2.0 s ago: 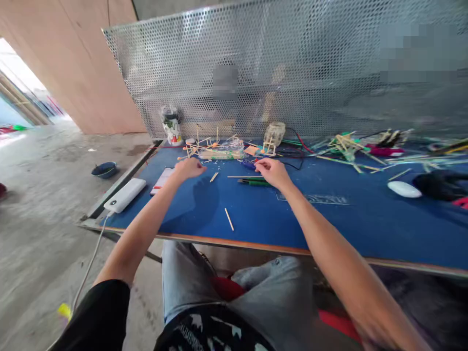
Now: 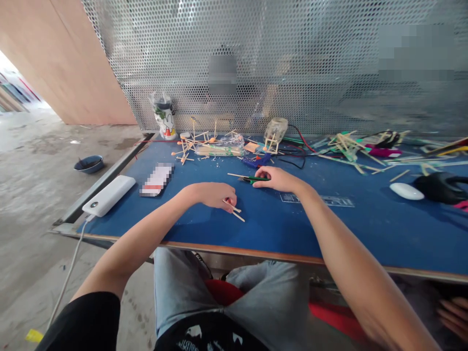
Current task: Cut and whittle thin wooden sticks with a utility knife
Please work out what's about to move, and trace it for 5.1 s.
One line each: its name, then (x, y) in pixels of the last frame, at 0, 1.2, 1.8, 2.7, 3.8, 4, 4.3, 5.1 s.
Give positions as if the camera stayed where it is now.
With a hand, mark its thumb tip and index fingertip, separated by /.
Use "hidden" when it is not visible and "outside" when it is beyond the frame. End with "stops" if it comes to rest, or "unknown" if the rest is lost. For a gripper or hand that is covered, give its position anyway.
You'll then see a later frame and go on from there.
clear plastic ruler: (319, 200) (332, 222) (259, 198) stops
medium-length wooden stick: (237, 214) (227, 173) (230, 174) (235, 180) (245, 182) (241, 183) (245, 178) (247, 169)
short wooden stick: (231, 205) (229, 170) (228, 172) hidden (231, 174) (233, 177) (238, 177) (232, 165)
short wooden stick: (233, 208) (230, 171) (232, 173) hidden (235, 173) (238, 176) (243, 177) (236, 163)
left hand: (231, 212)/(228, 213) (228, 183)/(227, 176) (232, 176)/(228, 181) (237, 185)/(233, 189) (237, 179)/(235, 181) (238, 183)/(239, 183) (242, 186)/(242, 185) (243, 172)/(238, 173)
right hand: (254, 183)/(253, 177) (303, 212)/(313, 207) (239, 190)/(244, 186) (256, 183)/(256, 189) (251, 182)/(247, 183) (248, 180)/(246, 182) (246, 175)/(245, 176) (252, 166)/(250, 169)

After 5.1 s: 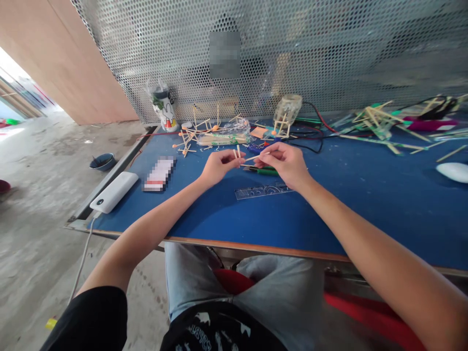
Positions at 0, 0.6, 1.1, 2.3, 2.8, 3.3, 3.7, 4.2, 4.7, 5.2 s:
medium-length wooden stick: (252, 158) (246, 162) (250, 161) (253, 177) (246, 157) (245, 157) (246, 160) (247, 163) (247, 164) (247, 176)
short wooden stick: (235, 154) (231, 148) (237, 154) (248, 167) (240, 153) (242, 154) (243, 158) (244, 162) (244, 162) hidden
short wooden stick: (238, 152) (232, 146) (237, 155) (248, 170) (240, 155) (242, 156) (244, 159) (246, 163) (246, 163) (248, 176)
left hand: (247, 161)/(243, 162) (242, 153)/(239, 156) (243, 157)/(244, 161) (260, 173)/(253, 174) (247, 154)/(243, 154) (248, 157)/(244, 155) (250, 160)/(247, 158) (249, 165)/(248, 161) (250, 166)/(248, 161) (245, 180)/(243, 181)
right hand: (257, 154)/(255, 157) (247, 166)/(248, 169) (245, 168)/(247, 168) (247, 162)/(249, 163) (249, 162)/(249, 168) (250, 162)/(247, 163) (250, 163)/(249, 168) (252, 167)/(251, 171) (251, 167)/(252, 173) (252, 177)/(253, 180)

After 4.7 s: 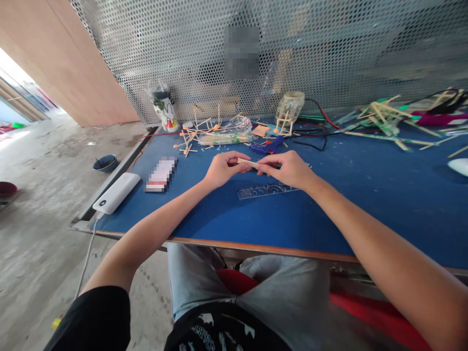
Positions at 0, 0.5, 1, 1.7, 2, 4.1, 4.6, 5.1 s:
green utility knife: (268, 170) (268, 170) (268, 170) (268, 170) (268, 170) (270, 165) (264, 169) (251, 176)
clear plastic ruler: (270, 190) (270, 190) (270, 190) (270, 190) (270, 190) (270, 190) (270, 190) (266, 175)
medium-length wooden stick: (249, 163) (249, 176) (248, 177) hidden hidden hidden (260, 215) (240, 211)
short wooden stick: (246, 161) hidden hidden (234, 177) hidden (228, 173) stops
short wooden stick: (248, 163) (250, 176) (250, 177) (252, 177) (249, 158) stops
left hand: (252, 165)/(250, 160) (247, 179)/(245, 181) (245, 180)/(243, 181) (244, 179)/(244, 175) (239, 174)/(241, 177) unknown
right hand: (253, 167)/(254, 172) (254, 177)/(255, 180) (257, 175)/(258, 178) (259, 177)/(263, 182) (263, 167)/(261, 161) (267, 167)/(269, 165) (263, 195)/(266, 172) unknown

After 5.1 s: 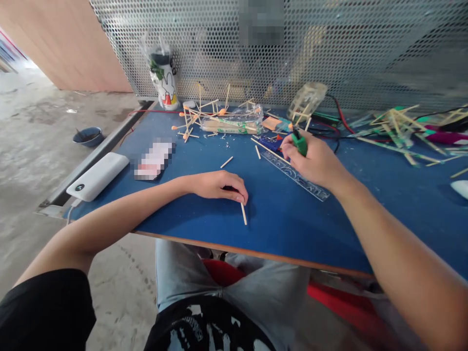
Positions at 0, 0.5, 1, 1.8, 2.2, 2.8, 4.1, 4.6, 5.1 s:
green utility knife: (270, 182) (264, 196) (269, 200) (263, 205) (262, 203) (265, 207) (264, 206) stops
clear plastic ruler: (279, 179) (275, 165) stops
left hand: (246, 202)/(245, 208) (241, 208)/(241, 213) (244, 207)/(241, 214) (241, 208)/(235, 212) stops

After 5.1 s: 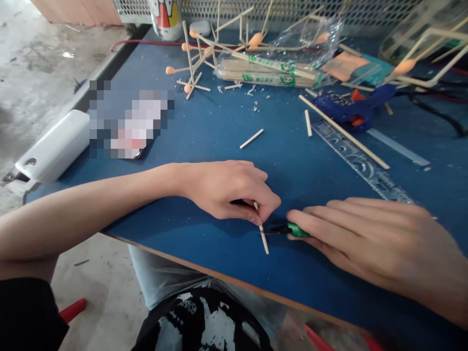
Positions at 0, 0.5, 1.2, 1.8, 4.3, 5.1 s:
right hand: (310, 220)/(291, 218) (331, 222)/(289, 220) (330, 224)/(288, 220) (316, 220)/(293, 218) (303, 225)/(286, 219) (309, 215)/(292, 213)

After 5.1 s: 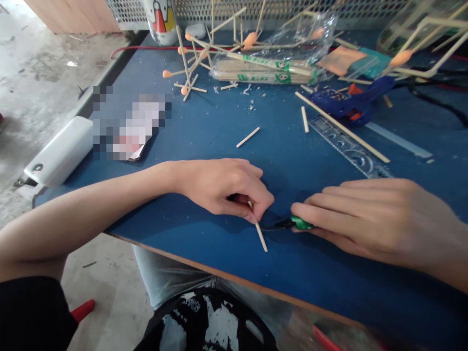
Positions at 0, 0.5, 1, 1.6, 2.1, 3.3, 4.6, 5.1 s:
green utility knife: (302, 223) (304, 223) (303, 223) (300, 226) (299, 226) (301, 226) (303, 230) (319, 221)
right hand: (308, 211)/(291, 210) (309, 212)/(294, 212) (310, 218)/(296, 214) (316, 219)/(293, 218) (307, 217)/(294, 217) (304, 218)/(291, 217) (306, 222)/(294, 219) (293, 221)/(284, 221)

